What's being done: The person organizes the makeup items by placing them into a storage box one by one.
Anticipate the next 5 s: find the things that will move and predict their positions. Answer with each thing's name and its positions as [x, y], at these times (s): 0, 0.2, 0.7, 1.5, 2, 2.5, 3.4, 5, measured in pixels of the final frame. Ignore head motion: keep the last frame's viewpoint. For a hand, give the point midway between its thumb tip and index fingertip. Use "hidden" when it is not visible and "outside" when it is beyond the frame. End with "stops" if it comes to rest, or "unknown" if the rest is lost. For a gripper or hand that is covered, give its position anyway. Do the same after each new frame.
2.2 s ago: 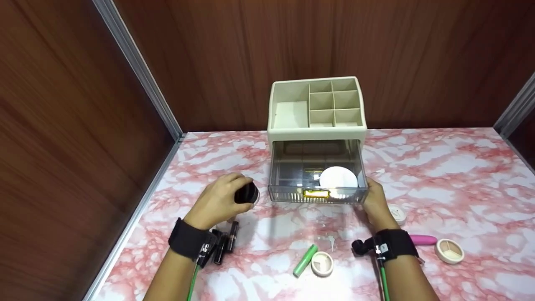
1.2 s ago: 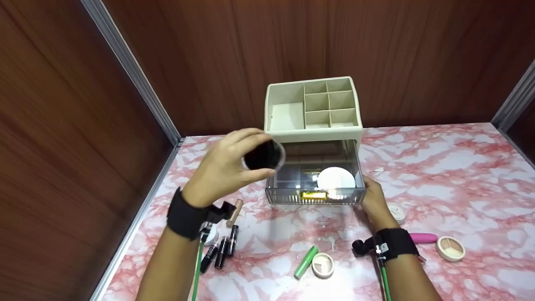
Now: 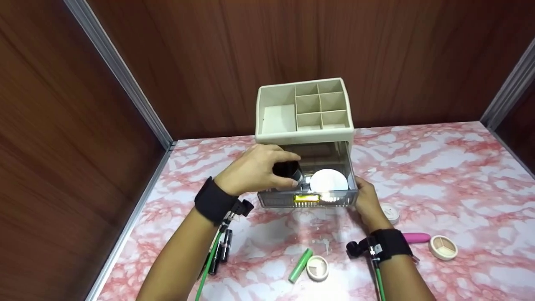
black round compact: [288, 172] [286, 174] [285, 176] [287, 178] [288, 177] [289, 177] [288, 181] [270, 176]
left hand: [303, 170] [303, 174] [301, 178] [299, 181] [299, 181] [299, 180] [294, 172] [265, 200]
right hand: [344, 180] [344, 181] [345, 180] [346, 179] [346, 177] [346, 177] [347, 178] [355, 201]

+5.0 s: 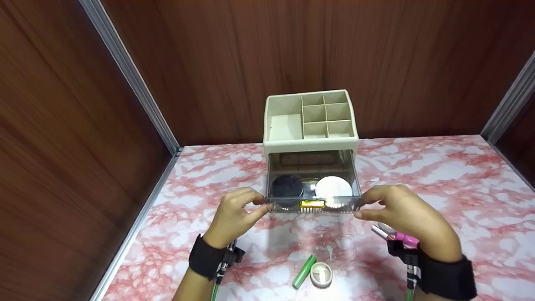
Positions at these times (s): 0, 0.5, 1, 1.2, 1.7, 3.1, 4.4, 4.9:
clear drawer with gold handle: [313, 192] [314, 188] [314, 178] [313, 175] [311, 171] [310, 163] stops
left hand: [272, 204] [275, 200] [277, 188] [276, 183] [275, 175] [273, 167] stops

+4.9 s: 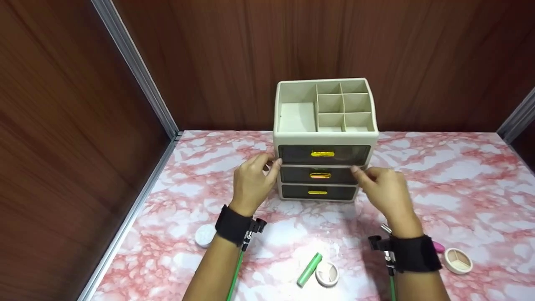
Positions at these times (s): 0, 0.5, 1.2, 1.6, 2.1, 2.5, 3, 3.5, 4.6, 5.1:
clear drawer with gold handle: [320, 176] [319, 175] [320, 181] [319, 185] [320, 188] [319, 193] [319, 199] [321, 202] [320, 208] [319, 208]
right hand: [363, 175] [330, 174] [328, 180] [328, 185] [330, 193] [328, 198] [328, 209] [331, 216] [330, 223] [327, 230]

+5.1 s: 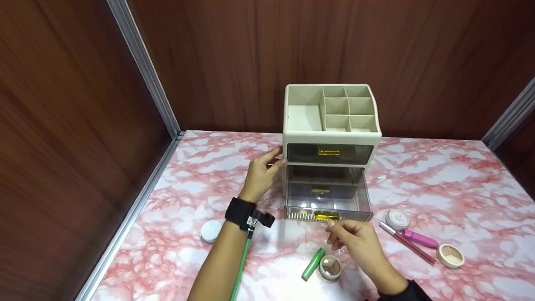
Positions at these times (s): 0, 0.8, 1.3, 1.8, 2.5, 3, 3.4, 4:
left hand: [288, 151] [288, 150] [288, 150] [288, 151] [289, 151] [287, 149] [287, 150] [274, 153]
right hand: [332, 224] [390, 177] [401, 158] [376, 165] [370, 168] stops

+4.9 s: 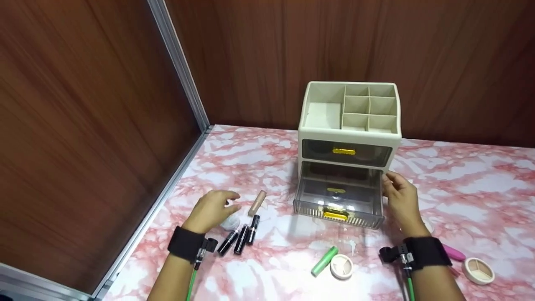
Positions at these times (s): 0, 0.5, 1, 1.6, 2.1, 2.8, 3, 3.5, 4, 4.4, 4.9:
small white round jar: [230, 222] [230, 219] [230, 214] [252, 197] [270, 188] [305, 184] [309, 184] [317, 188] [318, 193] stops
left hand: [246, 199] [242, 213] [242, 211] [262, 191] [282, 182] [318, 178] [321, 178] [329, 185] [329, 190] [330, 191] [331, 194]

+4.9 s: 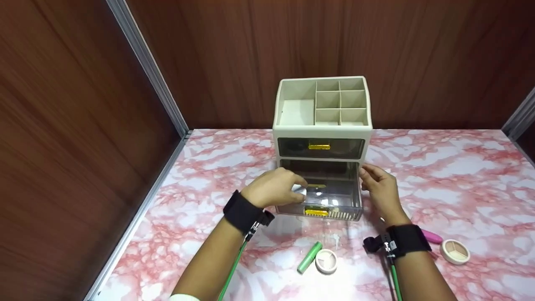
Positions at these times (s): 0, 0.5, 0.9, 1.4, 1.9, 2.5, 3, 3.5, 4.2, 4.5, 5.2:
left hand: [310, 190] [307, 194] [309, 195] [309, 192] [316, 193] [326, 221] [330, 239] [334, 258] [336, 270] [336, 270] [335, 262]

